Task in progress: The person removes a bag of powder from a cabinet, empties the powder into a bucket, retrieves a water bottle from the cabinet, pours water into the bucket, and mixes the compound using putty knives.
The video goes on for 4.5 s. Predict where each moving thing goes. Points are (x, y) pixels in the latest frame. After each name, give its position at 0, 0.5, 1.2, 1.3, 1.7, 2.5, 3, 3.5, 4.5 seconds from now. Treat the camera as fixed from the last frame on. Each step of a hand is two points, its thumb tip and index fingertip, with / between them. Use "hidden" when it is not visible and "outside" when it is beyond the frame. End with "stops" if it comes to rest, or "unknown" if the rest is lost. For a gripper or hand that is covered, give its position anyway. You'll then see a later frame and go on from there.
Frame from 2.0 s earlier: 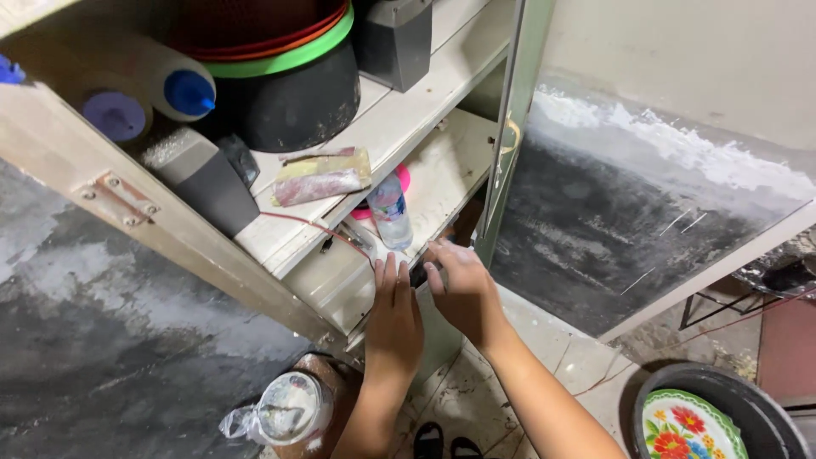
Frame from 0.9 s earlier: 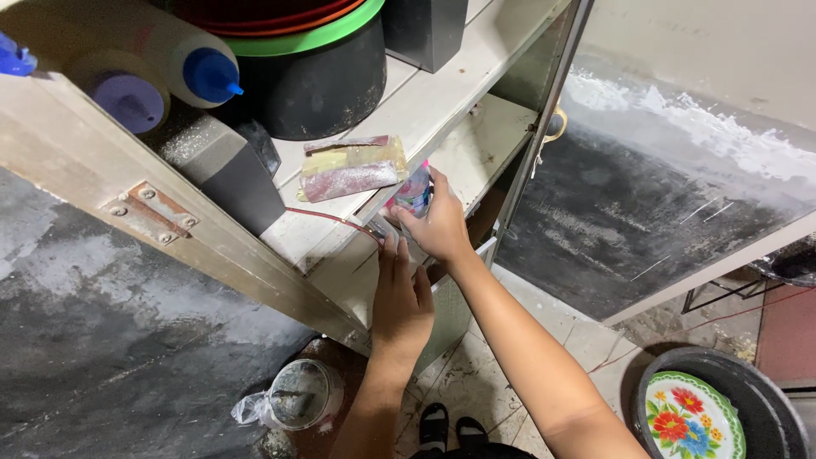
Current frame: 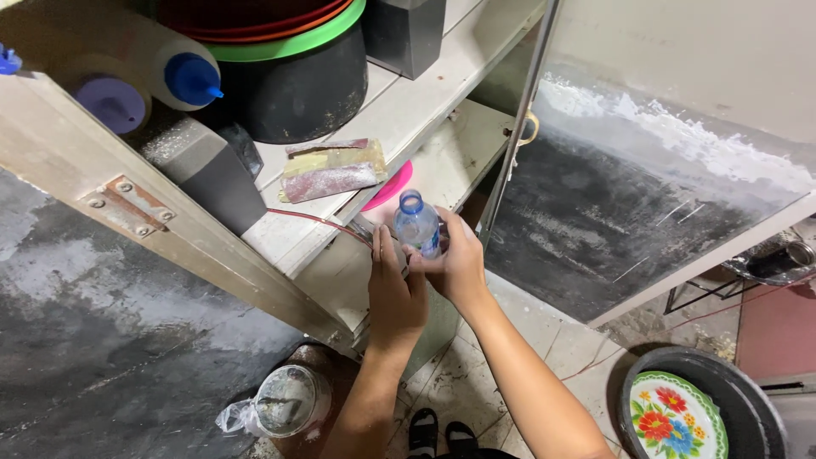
clear plastic water bottle with blue neck: (416, 227) (440, 277) (320, 417) (302, 421) (244, 453) (252, 455) (266, 437) (263, 426) (284, 412)
left hand: (416, 256)/(383, 228) (441, 296)/(410, 265) (350, 407)/(301, 395) (331, 417)/(286, 403) (274, 450)/(235, 436) outside/(259, 445) (289, 439)/(278, 433) (279, 429)/(268, 422) (297, 423)/(293, 417)
right hand: (407, 250)/(432, 209) (435, 292)/(460, 252) (330, 431)/(345, 366) (320, 437)/(331, 374) (288, 436)/(282, 403) outside/(275, 430) (286, 455)/(279, 417) (285, 439)/(277, 409) (298, 428)/(294, 400)

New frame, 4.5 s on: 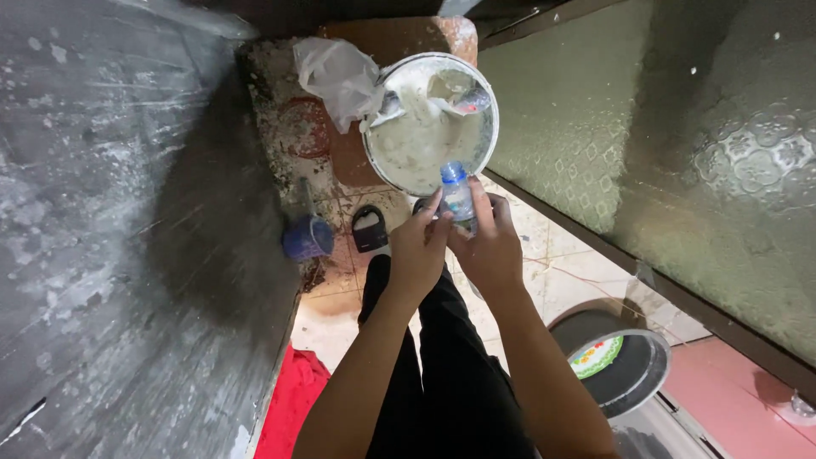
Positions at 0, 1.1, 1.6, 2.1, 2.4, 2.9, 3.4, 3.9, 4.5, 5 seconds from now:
clear plastic water bottle with blue neck: (456, 195) (459, 208) (462, 214) (480, 238) (473, 263) (452, 278) (449, 320) (466, 440) hidden hidden
left hand: (448, 216)/(438, 188) (451, 224)/(442, 200) (456, 232)/(447, 205) (467, 259)/(461, 222) (457, 284)/(451, 240) (434, 299)/(430, 261) (434, 349)/(427, 303) outside/(436, 438) unknown
right hand: (444, 224)/(473, 178) (451, 237)/(473, 189) (452, 240)/(478, 198) (455, 261)/(504, 222) (455, 291)/(502, 244) (433, 300)/(475, 261) (424, 330)/(472, 292) (434, 434)/(509, 403) unknown

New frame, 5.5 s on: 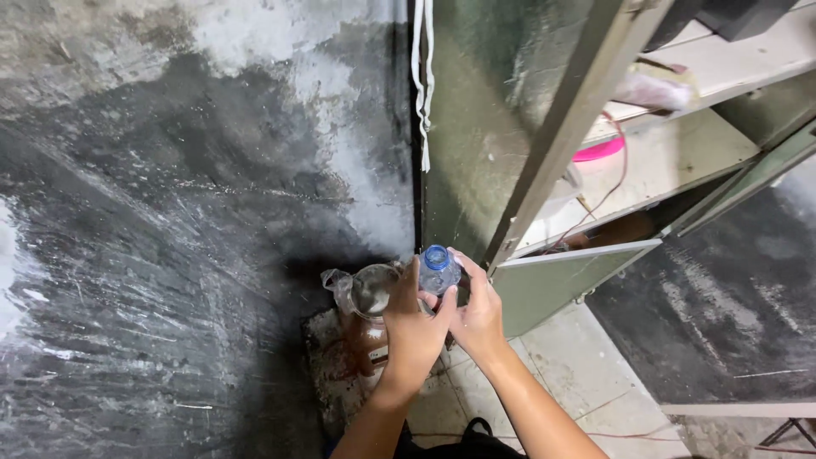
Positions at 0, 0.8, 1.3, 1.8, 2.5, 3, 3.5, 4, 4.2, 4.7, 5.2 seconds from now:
clear plastic water bottle with blue neck: (437, 272) (567, 276) (610, 276) (648, 251) (653, 201) (656, 169) (639, 156) (631, 158) stops
left hand: (450, 289)/(417, 256) (607, 305)/(580, 260) (654, 301)/(623, 256) (688, 271)/(663, 226) (668, 220)/(666, 189) (673, 207)/(669, 168) (673, 201)/(665, 160) (659, 205)/(644, 173) (661, 211)/(644, 178) (671, 231)/(659, 193) (673, 266)/(665, 228)
right hand: (437, 289)/(459, 254) (575, 315)/(623, 272) (620, 302)/(674, 268) (665, 270)/(712, 240) (655, 209)/(710, 183) (659, 179)/(712, 154) (637, 157)/(689, 133) (640, 158)/(685, 133) (664, 172)/(698, 148) (694, 220)/(712, 197) (713, 262)/(732, 236)

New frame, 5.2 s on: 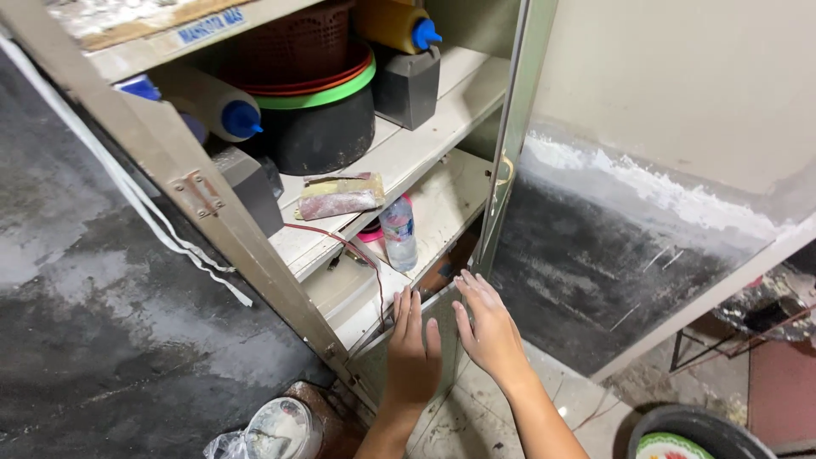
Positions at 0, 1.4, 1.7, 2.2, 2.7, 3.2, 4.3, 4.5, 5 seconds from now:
left hand: (430, 323)/(415, 294) (321, 453)/(290, 421) outside outside outside outside outside outside outside/(239, 457)
right hand: (457, 305)/(458, 279) (344, 418)/(333, 388) (287, 456)/(274, 427) outside outside (170, 440)/(151, 426) (200, 418)/(176, 415) (226, 421)/(208, 416) (255, 431)/(249, 423)

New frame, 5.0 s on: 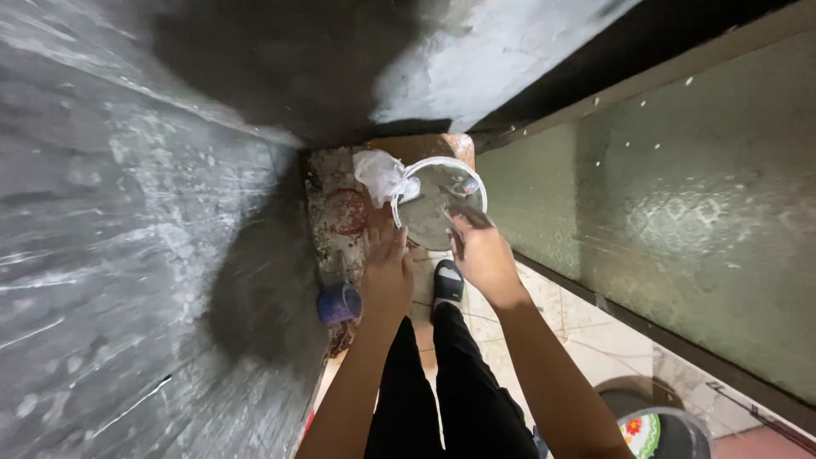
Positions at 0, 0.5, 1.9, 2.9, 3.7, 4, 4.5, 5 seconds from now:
putty knife with dark blue-gray handle: (462, 187) (462, 187) (465, 195) (463, 196) (463, 198) (463, 202) (455, 204) (454, 204)
wide putty knife with crusted yellowish handle: (409, 189) (409, 189) (409, 189) (422, 198) (420, 210) (390, 234) (365, 254) (368, 238)
left hand: (405, 258)/(401, 226) (416, 246)/(408, 226) (414, 225)/(411, 209) (423, 207)/(416, 195) (410, 237)/(396, 231) (367, 285)/(352, 286) (343, 306)/(342, 308) (347, 273)/(347, 282)
right hand: (452, 231)/(449, 210) (419, 203)/(426, 177) (473, 210)/(482, 199) (467, 208)/(472, 197) (471, 214)/(480, 203) (472, 215)/(482, 208) (466, 219)/(477, 213) (464, 217)/(475, 212)

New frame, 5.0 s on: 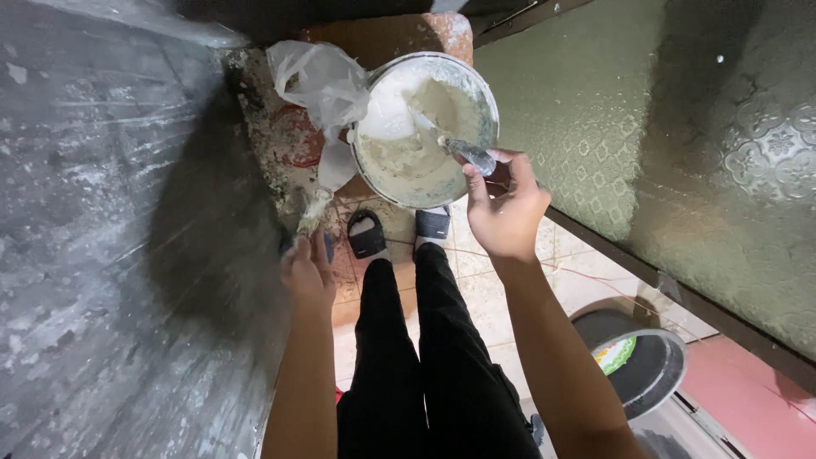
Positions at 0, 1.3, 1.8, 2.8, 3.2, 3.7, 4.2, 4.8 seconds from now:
white bucket of compound: (425, 130) (425, 130) (425, 130) (427, 138) (426, 136) (435, 134) (427, 120) (422, 112)
putty knife with dark blue-gray handle: (455, 145) (448, 147) (438, 122) (452, 125) (441, 132) (441, 138) (429, 111) (404, 130)
wide putty knife with crusted yellowish handle: (323, 191) (350, 175) (335, 163) stops
left hand: (301, 237)/(302, 248) (381, 222)/(386, 222) (371, 222)/(370, 221) (387, 195)/(366, 163) (382, 191)/(363, 154) (390, 189)/(377, 173) (381, 185)/(368, 157) (378, 181)/(355, 140)
right hand: (470, 165)/(488, 156) (455, 168)/(472, 152) (441, 164)/(464, 123) (462, 151)/(470, 129) (442, 177)/(442, 168) (419, 168)/(430, 182) (428, 136)/(433, 143) (415, 152)/(406, 129)

